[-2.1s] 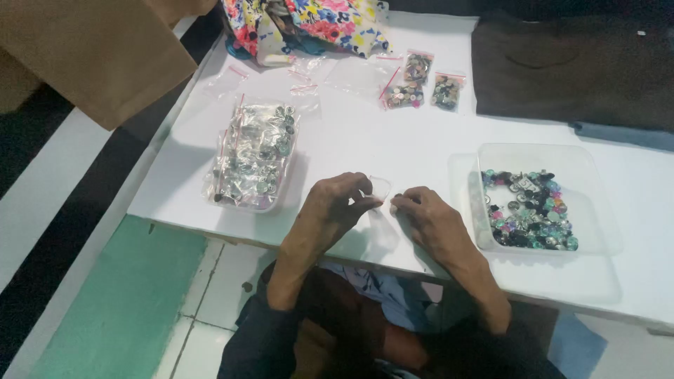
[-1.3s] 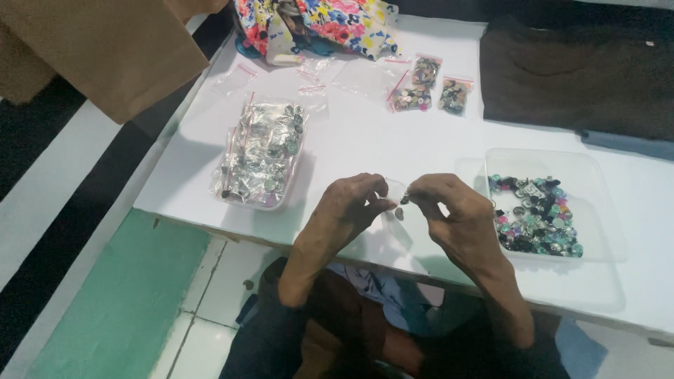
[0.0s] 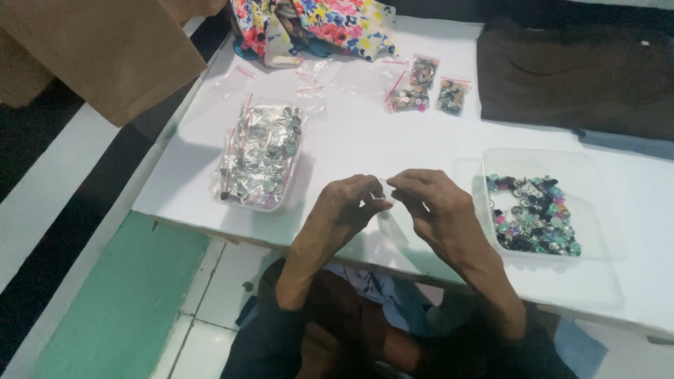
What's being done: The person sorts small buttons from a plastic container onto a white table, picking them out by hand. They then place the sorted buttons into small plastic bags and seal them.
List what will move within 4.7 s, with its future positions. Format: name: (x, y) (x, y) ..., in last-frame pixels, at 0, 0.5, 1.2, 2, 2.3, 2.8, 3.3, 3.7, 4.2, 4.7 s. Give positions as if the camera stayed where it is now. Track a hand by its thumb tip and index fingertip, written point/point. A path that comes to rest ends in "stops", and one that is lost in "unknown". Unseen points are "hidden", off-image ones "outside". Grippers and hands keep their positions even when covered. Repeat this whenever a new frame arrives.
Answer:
small clear zip bag of buttons: (381, 193) (382, 191) (384, 179) (379, 185) (377, 187) (366, 172) (272, 171) (244, 169) (249, 164) (265, 160)
left hand: (386, 204)/(380, 197) (386, 199)/(377, 193) (397, 162)/(388, 157) (393, 162)/(386, 163) (390, 161)/(384, 166) (370, 148)/(362, 150) (252, 153)/(236, 146) (229, 157)/(215, 145) (233, 154)/(230, 149) (266, 172)/(253, 161)
right hand: (398, 193)/(390, 187) (395, 193)/(387, 166) (394, 164)/(391, 141) (391, 159)/(383, 164) (387, 160)/(378, 164) (371, 185)/(371, 173) (295, 159)/(297, 142) (264, 158)/(260, 145) (254, 176)/(255, 163) (323, 182)/(321, 172)

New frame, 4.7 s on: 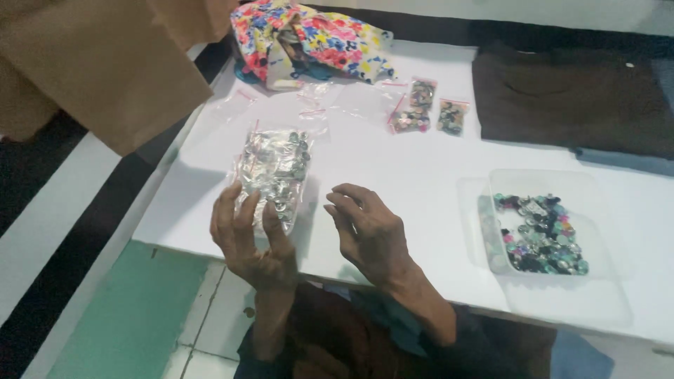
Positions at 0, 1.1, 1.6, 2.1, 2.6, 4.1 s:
left hand: (272, 202)/(258, 192) (508, 221)/(509, 216) (506, 228)/(511, 220) (529, 214)/(543, 200) (535, 219)/(537, 217) (521, 221)/(526, 221)
right hand: (328, 209)/(326, 199) (545, 230)/(536, 210) (534, 228)/(526, 215) (569, 202)/(563, 182) (555, 203)/(549, 191) (543, 221)/(533, 211)

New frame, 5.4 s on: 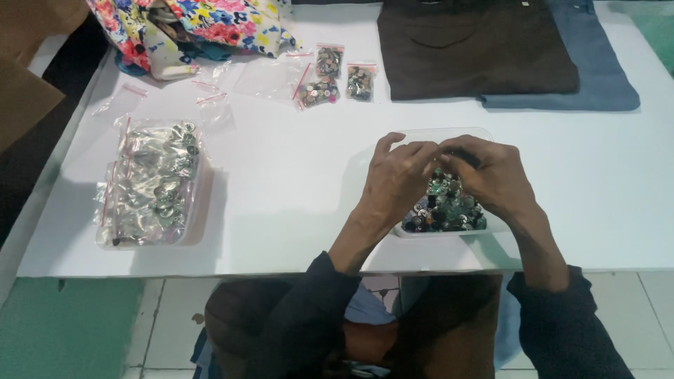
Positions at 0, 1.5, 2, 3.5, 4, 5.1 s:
left hand: (437, 161)/(441, 155) (319, 209)/(315, 181) (315, 206)/(318, 184) (406, 181)/(422, 160) (425, 175)/(432, 156) (415, 161)/(415, 157)
right hand: (443, 161)/(435, 152) (327, 200)/(320, 193) (324, 201)/(323, 187) (430, 181)/(432, 175) (437, 167)/(430, 158) (422, 178)/(423, 179)

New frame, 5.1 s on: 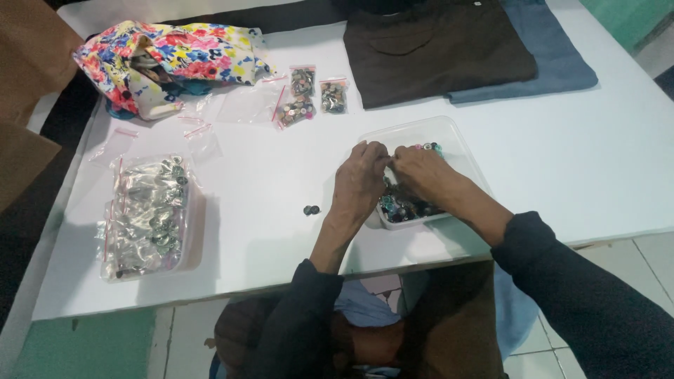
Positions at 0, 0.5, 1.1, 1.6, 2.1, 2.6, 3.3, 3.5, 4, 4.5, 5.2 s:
left hand: (386, 159)/(386, 155) (384, 156)/(387, 153) (353, 189)/(355, 186) (303, 222)/(305, 216) (303, 223)/(299, 214) (312, 224)/(297, 207) (389, 172)/(398, 152) (384, 167)/(398, 148) (407, 164)/(406, 156) (402, 157)/(408, 147) (392, 150)/(397, 140)
right hand: (399, 174)/(401, 175) (406, 153)/(392, 151) (371, 186)/(361, 175) (318, 221)/(318, 214) (315, 220)/(317, 209) (313, 232)/(313, 215) (415, 163)/(410, 162) (416, 156)/(408, 156) (411, 155)/(404, 163) (409, 148)/(404, 148) (401, 180)/(407, 176)

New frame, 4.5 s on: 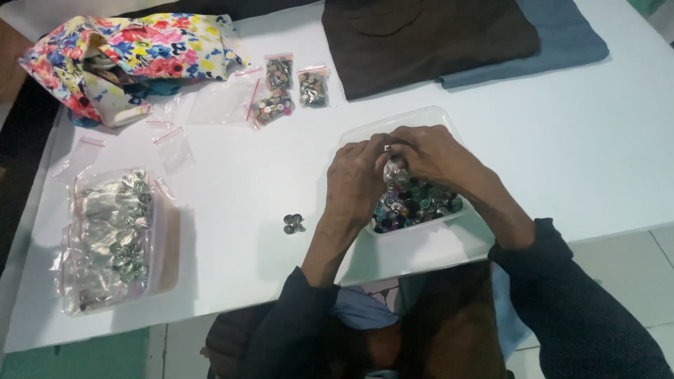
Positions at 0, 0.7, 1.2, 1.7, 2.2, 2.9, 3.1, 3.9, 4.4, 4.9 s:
clear plastic container of loose buttons: (408, 174) (408, 174) (408, 174) (408, 174) (408, 174) (408, 174) (408, 174) (408, 174) (433, 160) (405, 167)
left hand: (387, 156)/(393, 145) (374, 150)/(379, 138) (370, 155)/(374, 141) (377, 152)/(373, 138) (370, 150)/(378, 141) (357, 212)/(362, 202) (302, 257)/(306, 251) (286, 240)/(276, 231) (402, 202)/(407, 183) (356, 198)/(372, 189)
right hand: (394, 145)/(389, 145) (389, 179)/(395, 174) (389, 177)/(399, 171) (388, 183)/(394, 177) (395, 156)/(384, 154) (378, 195)/(373, 177) (320, 247)/(313, 243) (300, 247)/(296, 238) (413, 195)/(402, 185) (416, 164)/(403, 158)

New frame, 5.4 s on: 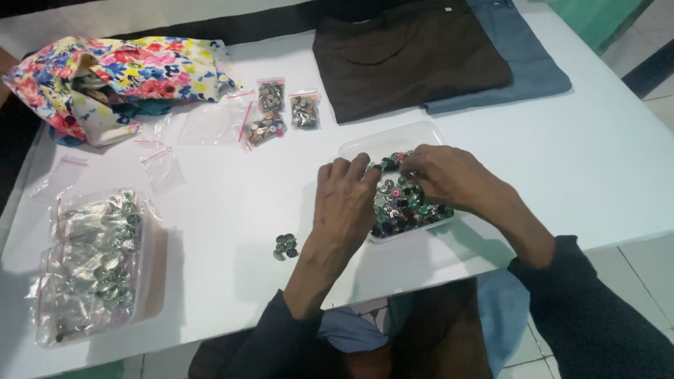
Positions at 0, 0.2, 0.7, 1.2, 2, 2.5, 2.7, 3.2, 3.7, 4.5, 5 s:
left hand: (368, 186)/(373, 183) (375, 190)/(391, 174) (383, 202)/(402, 182) (407, 182)/(407, 168) (408, 189)/(408, 174) (389, 194)/(408, 169) (387, 191)/(408, 165) (381, 191)/(406, 164) (381, 192)/(401, 160) (384, 192)/(400, 165) (385, 186)/(397, 161)
right hand: (415, 181)/(401, 173) (424, 196)/(409, 191) (432, 198)/(422, 194) (421, 177)/(412, 166) (421, 181)/(414, 151) (423, 183)/(414, 166) (434, 157)/(422, 147) (429, 148)/(419, 144) (417, 154)/(406, 148) (417, 171)/(410, 173) (411, 161)/(402, 158)

